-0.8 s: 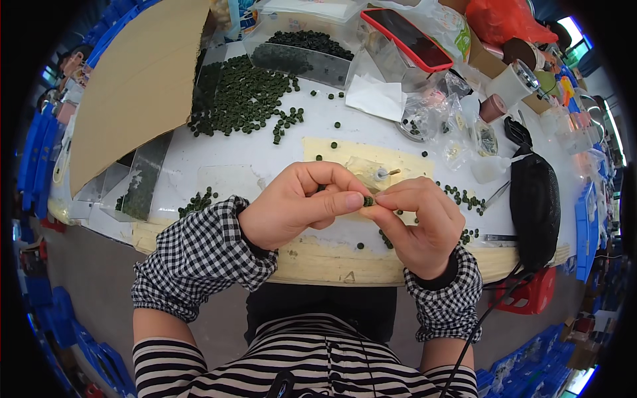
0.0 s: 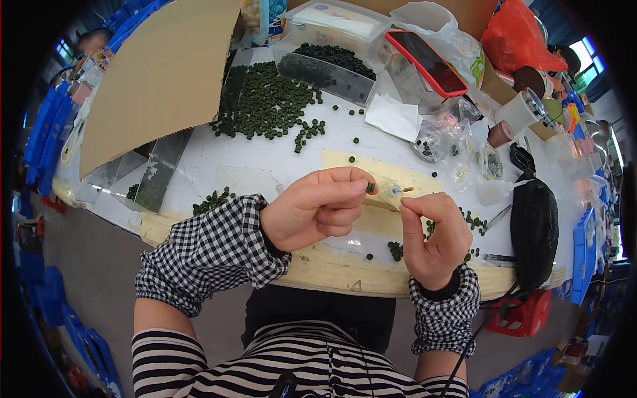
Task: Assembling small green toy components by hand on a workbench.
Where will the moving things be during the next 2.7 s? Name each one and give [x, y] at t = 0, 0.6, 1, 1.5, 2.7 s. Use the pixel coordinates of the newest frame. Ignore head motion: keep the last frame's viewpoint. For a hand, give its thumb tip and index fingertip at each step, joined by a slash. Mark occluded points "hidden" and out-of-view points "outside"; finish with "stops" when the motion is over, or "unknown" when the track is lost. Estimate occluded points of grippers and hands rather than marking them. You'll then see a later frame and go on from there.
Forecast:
small green cylindrical piece: [371, 187] [362, 168] [385, 205] [339, 206] [339, 199]
small green cylindrical piece: [337, 170] [337, 170] [337, 170] [337, 170] [350, 164]
thin wooden toothpick: [392, 199] [380, 190] [391, 207] [420, 233] hidden
left hand: [358, 184]/[372, 193] [349, 168]/[358, 178] [373, 203]/[383, 204] [331, 203]/[333, 197] [338, 178]/[344, 159]
right hand: [402, 206]/[408, 202] [398, 206]/[405, 200] [393, 211]/[399, 212] [392, 220]/[405, 230] [385, 223]/[401, 228]

